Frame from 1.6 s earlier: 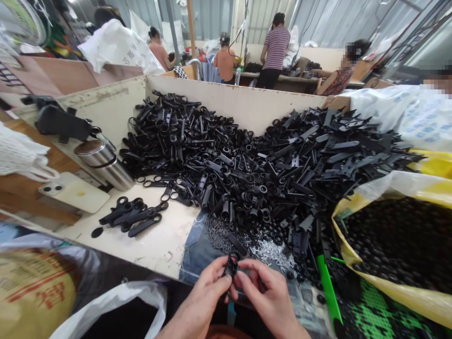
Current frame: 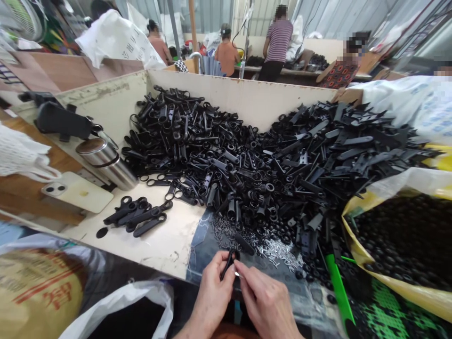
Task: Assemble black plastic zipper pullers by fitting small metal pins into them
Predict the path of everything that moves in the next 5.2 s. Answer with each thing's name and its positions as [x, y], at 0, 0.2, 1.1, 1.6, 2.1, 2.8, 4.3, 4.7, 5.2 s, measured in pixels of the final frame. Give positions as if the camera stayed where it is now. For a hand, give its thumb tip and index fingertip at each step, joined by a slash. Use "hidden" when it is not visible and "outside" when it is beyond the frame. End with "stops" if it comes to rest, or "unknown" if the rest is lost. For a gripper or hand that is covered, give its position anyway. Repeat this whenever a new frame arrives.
black plastic puller with ring end: [227, 265] [227, 262] [226, 263] [226, 264] [220, 260] [211, 253] [235, 269] [240, 265] [214, 247]
flat black plastic cover strip: [244, 244] [244, 244] [244, 244] [244, 244] [244, 244] [250, 244] [249, 274] [251, 273] hidden
right hand: [245, 275]/[233, 264] [244, 274]/[233, 261] [250, 277]/[235, 270] [251, 279]/[235, 274] [248, 285]/[233, 269] [251, 247]/[248, 245] [238, 266]/[247, 281] [248, 265]/[256, 279] [248, 248]/[246, 241]

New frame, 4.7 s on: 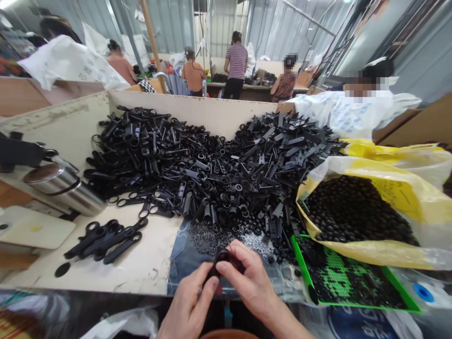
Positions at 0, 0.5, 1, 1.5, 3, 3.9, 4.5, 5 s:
black plastic puller with ring end: [218, 266] [192, 255] [168, 245] [147, 236] [147, 236] [147, 236] [147, 236] [140, 251]
black plastic puller with ring end: hidden hidden hidden hidden [190, 274] [211, 283] [164, 287] [128, 303]
right hand: [218, 260]/[226, 271] [220, 246]/[218, 240] [244, 208]/[240, 206] [256, 224]/[251, 226] [214, 269]/[209, 267] [223, 272]/[215, 279] [172, 263]/[167, 258] [150, 252]/[143, 241]

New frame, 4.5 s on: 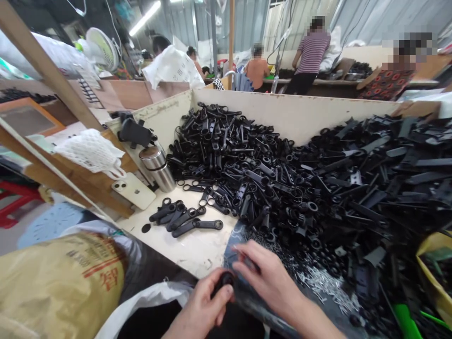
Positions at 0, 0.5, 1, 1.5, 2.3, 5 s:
black plastic puller with ring end: [208, 224] [201, 235] [207, 236] stops
black plastic puller with ring end: [224, 282] [198, 283] [253, 295] [284, 316] [259, 298] hidden
left hand: [236, 283]/[238, 280] [205, 276]/[212, 273] [262, 306]/[264, 282] [298, 331]/[301, 321] [258, 312]/[263, 287] [274, 281]/[271, 287]
right hand: [233, 262]/[228, 254] [209, 240]/[204, 226] [264, 294]/[257, 287] [306, 321]/[294, 311] [267, 295]/[261, 282] unknown

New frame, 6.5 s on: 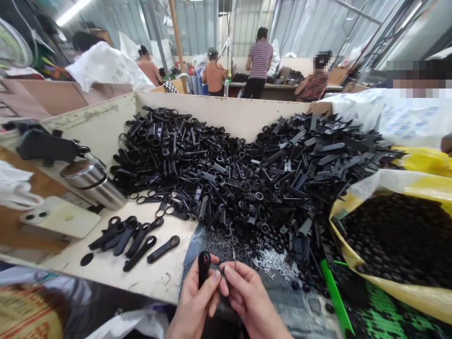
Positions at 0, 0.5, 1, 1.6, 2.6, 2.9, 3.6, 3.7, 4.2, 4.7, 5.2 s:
black plastic puller with ring end: [204, 267] [203, 279] [207, 284] [223, 274] [225, 277] [223, 278] [227, 286] [227, 285] [227, 284] [225, 283] [221, 288]
small metal pin: [221, 271] [223, 286] [225, 291] [239, 287] [238, 289] [239, 292] [232, 288] [232, 287] [229, 288] [227, 290] [226, 298]
left hand: [221, 265]/[217, 260] [223, 277]/[216, 268] [224, 282]/[217, 269] [236, 277]/[229, 262] [237, 282]/[230, 257] [236, 285]/[229, 257] [236, 305]/[240, 282] [235, 304]/[241, 281] [229, 297]/[237, 283] [229, 290]/[233, 294] [229, 291]/[230, 296]
right hand: [225, 264]/[219, 271] [225, 279]/[219, 285] [225, 287]/[221, 295] [238, 287]/[235, 291] [242, 290]/[236, 289] [243, 291]/[238, 289] [237, 288]/[231, 285] [238, 287]/[232, 285] [236, 290]/[228, 297] [233, 289]/[228, 303] [235, 300]/[223, 295]

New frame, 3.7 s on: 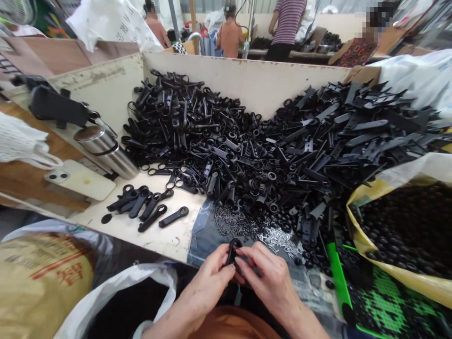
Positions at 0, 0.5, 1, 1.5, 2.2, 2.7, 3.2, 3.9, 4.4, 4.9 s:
black plastic puller with ring end: [232, 252] [230, 252] [229, 251] [225, 255] [223, 252] [222, 251] stops
small metal pin: [236, 254] [233, 255] [231, 256] [230, 263] [231, 257] [230, 255] [228, 254] stops
left hand: [239, 269]/[245, 251] [233, 262]/[240, 252] [233, 257]/[236, 261] [233, 258]/[233, 262] [235, 251]/[233, 255] [234, 250]/[232, 253] [233, 248]/[229, 254] stops
right hand: [242, 255]/[236, 253] [240, 258]/[232, 262] [237, 256]/[231, 267] [238, 265]/[227, 260] [248, 268]/[232, 257] [247, 267]/[232, 253] [247, 268]/[232, 252] [245, 266]/[231, 249] [245, 266]/[230, 249] [237, 264]/[230, 248]

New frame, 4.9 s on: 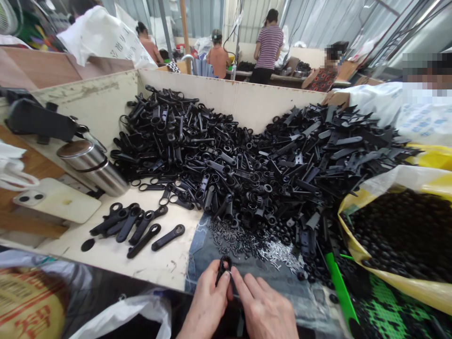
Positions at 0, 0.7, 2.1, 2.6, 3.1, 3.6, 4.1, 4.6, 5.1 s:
black plastic puller with ring end: [223, 269] hidden [218, 231] [221, 211] [221, 211] [241, 215] [229, 215] [217, 216] [251, 303]
right hand: [241, 287]/[232, 269] [242, 285]/[236, 287] [290, 185]/[285, 183] [242, 185]/[246, 173] [295, 175]/[304, 166] [283, 191]/[285, 178] [264, 194]/[260, 179] [275, 201]/[271, 188] [271, 257]/[263, 249]

